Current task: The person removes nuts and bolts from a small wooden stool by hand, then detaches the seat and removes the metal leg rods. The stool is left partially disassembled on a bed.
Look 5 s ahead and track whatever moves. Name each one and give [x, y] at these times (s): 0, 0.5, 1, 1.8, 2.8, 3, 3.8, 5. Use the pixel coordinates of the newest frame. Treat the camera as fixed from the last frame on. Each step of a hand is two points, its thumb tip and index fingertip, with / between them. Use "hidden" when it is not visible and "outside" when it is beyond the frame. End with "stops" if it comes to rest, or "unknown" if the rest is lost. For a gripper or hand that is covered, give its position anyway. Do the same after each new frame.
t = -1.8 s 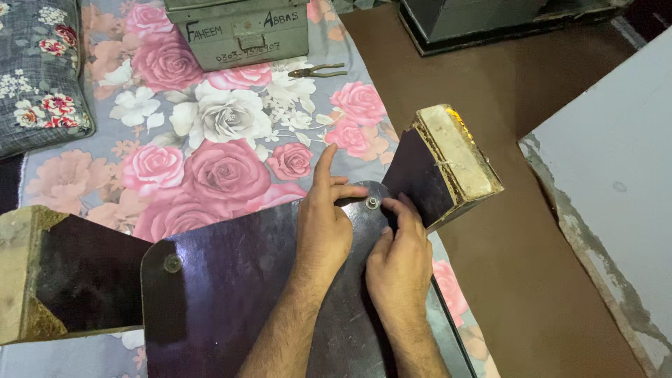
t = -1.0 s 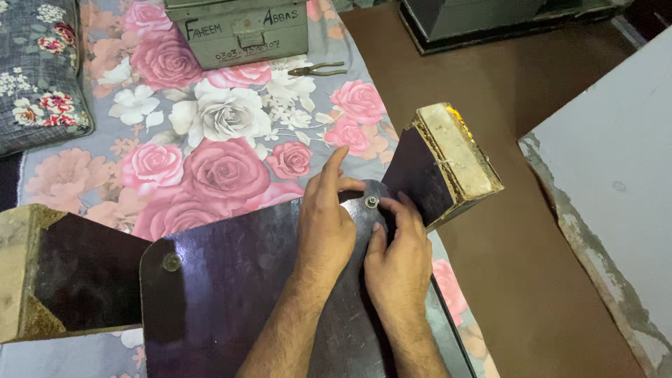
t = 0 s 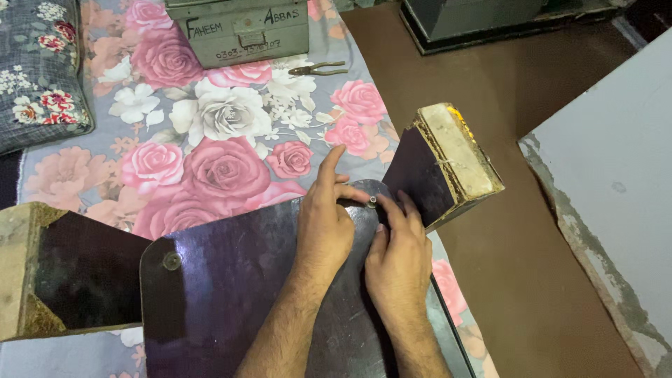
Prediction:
left hand: [334, 208]/[341, 148] [334, 208]/[342, 147] [335, 209]/[342, 149] [333, 208]/[343, 150] [335, 210]/[339, 151] [339, 210]/[339, 150] [344, 203]/[346, 148] [357, 202]/[373, 149]
right hand: [381, 230]/[385, 199] [380, 230]/[383, 202] [380, 229]/[381, 199] [382, 232]/[383, 195] [377, 235]/[380, 205] [375, 235]/[380, 204] [383, 214]/[389, 200] [383, 207]/[386, 196]

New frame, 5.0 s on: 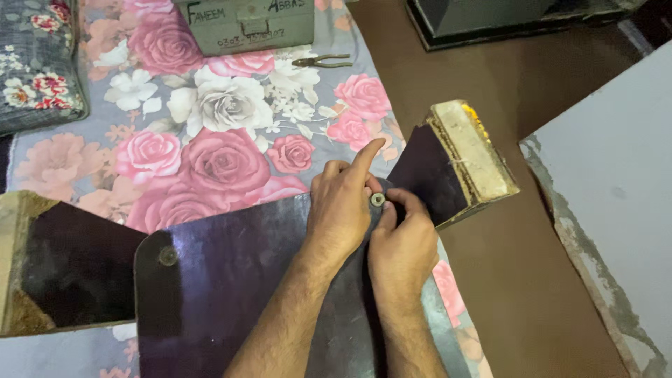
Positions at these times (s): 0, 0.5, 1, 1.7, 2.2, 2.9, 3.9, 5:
flat metal washer: [378, 200] [377, 200] [379, 195] [378, 197] [378, 195] [377, 199] [375, 201] [346, 207]
left hand: [363, 197]/[382, 143] [364, 194]/[384, 143] [370, 199]/[390, 145] [372, 198]/[391, 148] [366, 191]/[390, 148] [373, 193]/[383, 142] [372, 204]/[386, 145] [339, 213]/[313, 162]
right hand: [389, 202]/[392, 192] [387, 205]/[389, 194] [389, 199]/[390, 193] [387, 203]/[388, 194] [385, 201]/[389, 194] [387, 207]/[387, 190] [381, 205]/[384, 199] [350, 252]/[360, 242]

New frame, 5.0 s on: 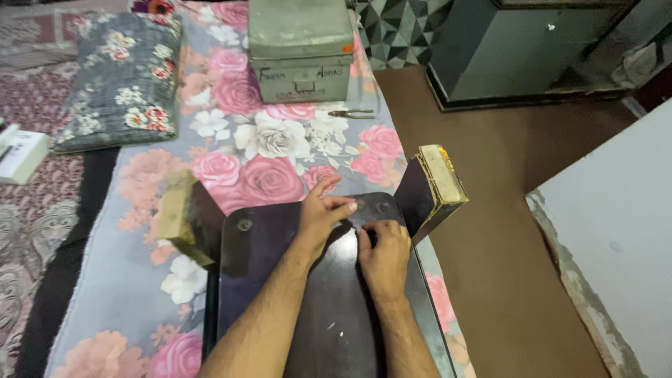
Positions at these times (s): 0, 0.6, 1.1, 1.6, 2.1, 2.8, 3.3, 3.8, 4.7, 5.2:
dark wooden panel: [328, 299] [328, 299] [328, 299] [328, 299] [328, 299] [328, 299] [328, 299] [327, 285] [332, 290] [324, 288]
small metal nut: hidden [414, 323] outside outside outside hidden hidden hidden hidden hidden
flat metal washer: [359, 206] [382, 324] outside outside outside hidden hidden hidden hidden hidden
left hand: [355, 207]/[341, 177] [371, 335]/[350, 279] outside outside outside outside outside [264, 325]/[237, 285] [247, 281]/[241, 284] [221, 277]/[209, 287]
right hand: [360, 232]/[367, 226] [412, 343]/[421, 319] outside outside outside outside outside [406, 284]/[407, 274] [400, 274]/[405, 257] [407, 285]/[413, 261]

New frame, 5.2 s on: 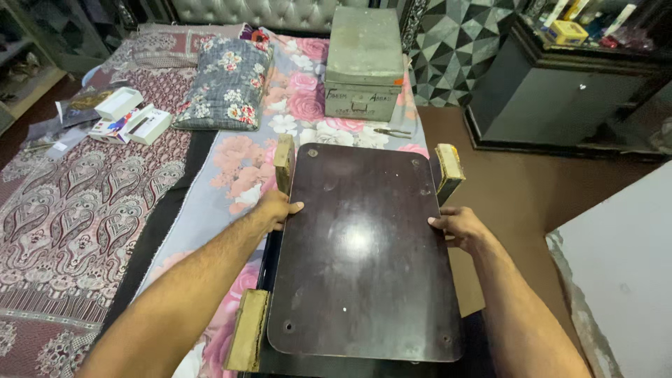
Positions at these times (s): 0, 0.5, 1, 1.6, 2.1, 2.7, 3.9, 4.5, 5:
dark wooden panel: [363, 242] [363, 243] [297, 255] [143, 279] [167, 282] [186, 283] [171, 291] stops
left hand: [304, 203]/[295, 208] [283, 203]/[273, 205] [176, 229]/[162, 235] [4, 267]/outside [100, 269]/[88, 241] [135, 272]/[124, 249] [146, 278]/[137, 246] [171, 353]/[160, 302] outside/[281, 365]
right hand: [430, 221]/[436, 213] [449, 228]/[448, 216] [381, 225]/[383, 210] [211, 236]/[220, 232] [201, 264]/[221, 252] [208, 276]/[234, 250] [145, 288]/[170, 244] [236, 358]/[270, 308] outside/[355, 336]

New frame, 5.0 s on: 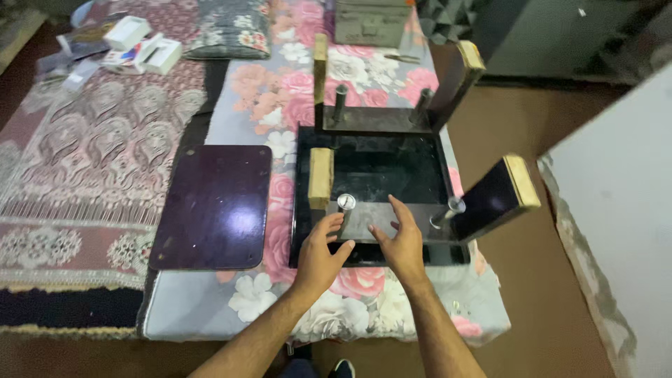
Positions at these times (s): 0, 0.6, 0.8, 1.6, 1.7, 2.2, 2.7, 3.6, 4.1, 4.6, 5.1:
chrome metal tube: [447, 214] [447, 214] [447, 214] [428, 209] [428, 209] [436, 203] [450, 192] [448, 189] [445, 179] [400, 189] [271, 227]
round silver end cap: [457, 205] [457, 205] [457, 205] [439, 199] [438, 199] [447, 191] [466, 178] [464, 174] [489, 167] [440, 179] [300, 221]
round silver end cap: hidden hidden hidden hidden hidden hidden hidden hidden [425, 175] [367, 191] [222, 242]
left hand: [351, 243]/[340, 214] [416, 219]/[406, 193] [424, 216]/[414, 192] [432, 207]/[435, 190] [432, 207]/[434, 190] [431, 214]/[426, 189] [434, 212]/[428, 183] [449, 201]/[447, 186] [430, 191]/[420, 171] [383, 204]/[369, 177] [242, 252]/[225, 230]
right hand: [371, 227]/[390, 195] [434, 212]/[460, 197] [433, 203]/[455, 190] [435, 199]/[448, 189] [435, 199]/[448, 188] [441, 191]/[456, 181] [460, 181]/[478, 168] [470, 171]/[480, 158] [482, 166]/[493, 157] [446, 181]/[436, 176] [302, 231]/[303, 209]

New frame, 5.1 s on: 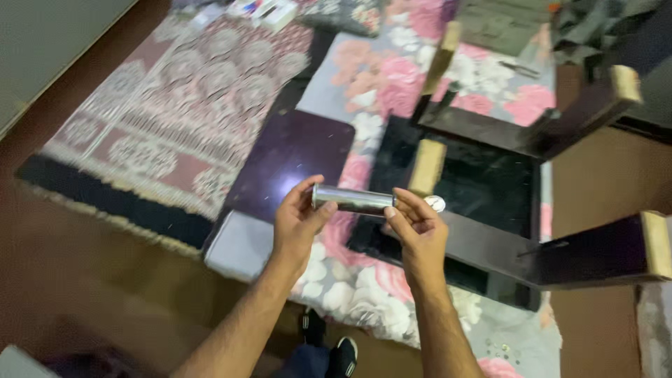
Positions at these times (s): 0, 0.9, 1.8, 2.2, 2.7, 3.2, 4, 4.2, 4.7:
chrome metal tube: [354, 200] [230, 186] [275, 210] [283, 211] [303, 214] [314, 208] [313, 207] [312, 206] [303, 201]
round silver end cap: [396, 204] [307, 223] stops
round silver end cap: [315, 195] [230, 186] [279, 212] [288, 215] [275, 208] [292, 220] [310, 215] stops
left hand: [331, 211]/[319, 185] [217, 175]/[220, 169] [270, 199]/[274, 192] [281, 196]/[286, 197] [268, 189]/[277, 191] [286, 202]/[287, 202] [300, 204]/[303, 192] [298, 204]/[303, 192] [277, 186]/[280, 167]
right hand: [392, 214]/[397, 194] [296, 225]/[308, 214] [286, 219]/[284, 220] [281, 222]/[283, 221] [303, 228]/[307, 221] [313, 220]/[316, 222] [309, 223]/[317, 225] [307, 222]/[315, 224] [315, 215]/[340, 205]

